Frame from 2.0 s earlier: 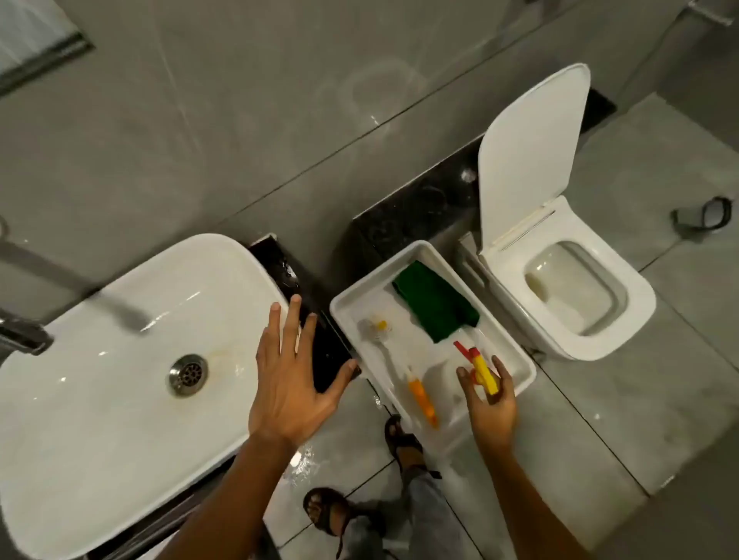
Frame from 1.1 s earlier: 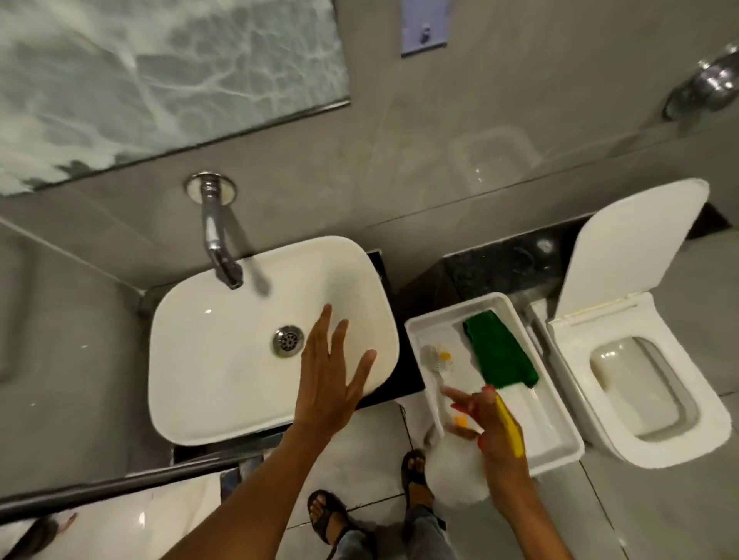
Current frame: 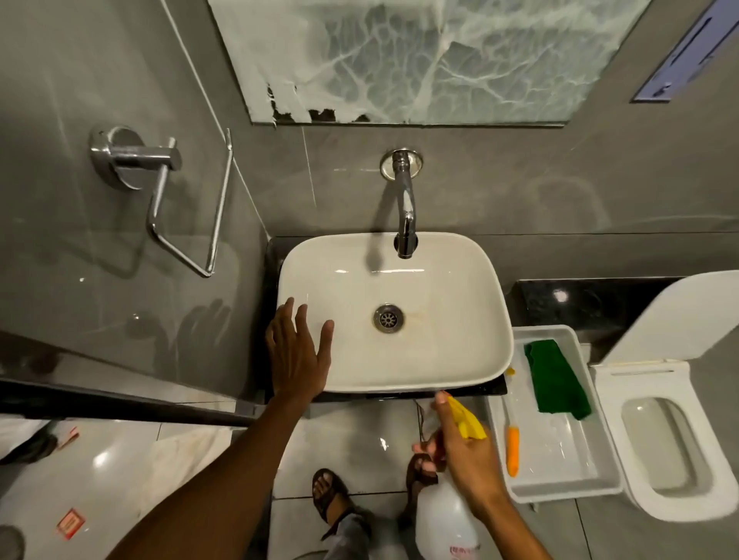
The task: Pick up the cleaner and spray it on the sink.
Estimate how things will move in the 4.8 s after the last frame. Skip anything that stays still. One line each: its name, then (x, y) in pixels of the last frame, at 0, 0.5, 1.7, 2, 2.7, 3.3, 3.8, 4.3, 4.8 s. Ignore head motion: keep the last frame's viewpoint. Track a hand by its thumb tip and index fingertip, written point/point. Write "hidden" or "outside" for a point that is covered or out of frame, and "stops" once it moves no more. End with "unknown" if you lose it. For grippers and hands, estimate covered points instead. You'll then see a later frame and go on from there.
spray bottle with yellow and red trigger: (450, 494) (472, 500) (458, 499) (461, 510) (414, 496) (472, 465) (573, 458) (583, 442) (580, 443)
left hand: (328, 324)/(305, 308) (327, 325)/(306, 312) (319, 323)/(307, 319) (319, 323)/(307, 317) (318, 323)/(308, 314) (349, 331)/(326, 308) (513, 341)/(483, 307) (525, 348)/(517, 316) (523, 348)/(514, 319)
right hand: (444, 395)/(429, 400) (495, 401)/(467, 412) (483, 398)/(459, 403) (483, 404)/(457, 413) (436, 399)/(416, 401) (505, 400)/(495, 381) (602, 415)/(600, 399) (612, 408)/(614, 398) (609, 410)/(620, 406)

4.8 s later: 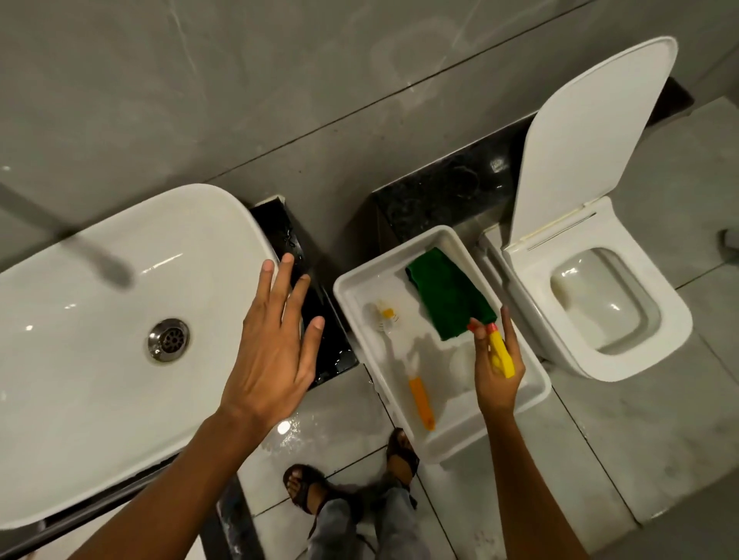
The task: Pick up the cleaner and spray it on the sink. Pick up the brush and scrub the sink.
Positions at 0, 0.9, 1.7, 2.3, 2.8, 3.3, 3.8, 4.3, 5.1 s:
scrub brush with orange handle: (405, 366) (394, 359) (181, 348) (86, 422) (146, 329) (186, 350) (67, 504) (59, 524) (96, 447)
left hand: (315, 318)/(301, 276) (317, 315)/(303, 277) (4, 412)/outside outside outside outside outside outside outside
right hand: (487, 327)/(508, 308) (399, 372)/(410, 367) (178, 361)/(207, 373) (88, 448)/(124, 437) (132, 351)/(175, 340) (175, 365)/(219, 345) (80, 503)/(79, 536) (84, 532)/(63, 556) (59, 463)/(129, 452)

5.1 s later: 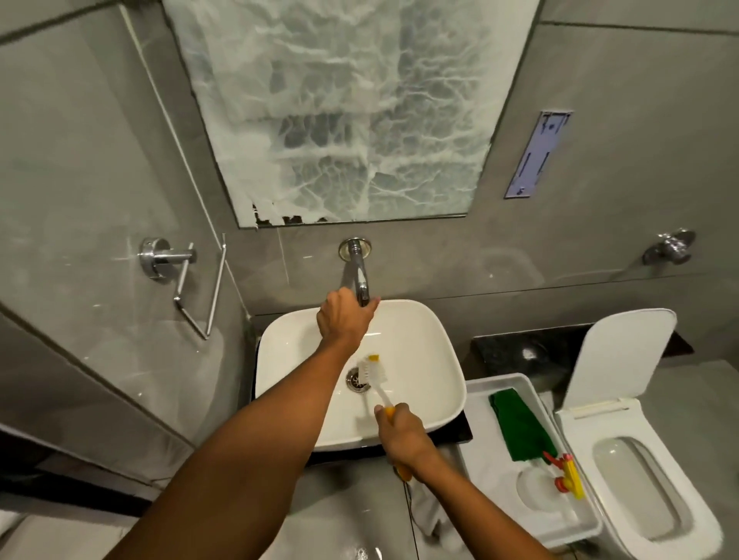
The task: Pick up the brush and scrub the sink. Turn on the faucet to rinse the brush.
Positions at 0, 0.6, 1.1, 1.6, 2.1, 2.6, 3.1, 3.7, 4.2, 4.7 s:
scrub brush with orange handle: (387, 405) (390, 399) (382, 404) (384, 408) (383, 408) (388, 397) (389, 384) (417, 392) (512, 427) (501, 459)
left hand: (379, 299)/(355, 312) (375, 306)/(360, 313) (370, 308)/(355, 315) (367, 306)/(365, 298) (368, 307)/(366, 300) (376, 305)/(353, 293) (372, 302)/(350, 288) (367, 359)/(347, 345) (373, 391)/(354, 382) (377, 387)/(357, 385)
right hand: (380, 404)/(390, 418) (384, 401)/(392, 412) (378, 404)/(383, 418) (389, 412)/(379, 417) (387, 412)/(375, 422) (385, 397)/(388, 409) (386, 388)/(391, 399) (425, 398)/(413, 408) (520, 433)/(502, 425) (503, 461)/(503, 464)

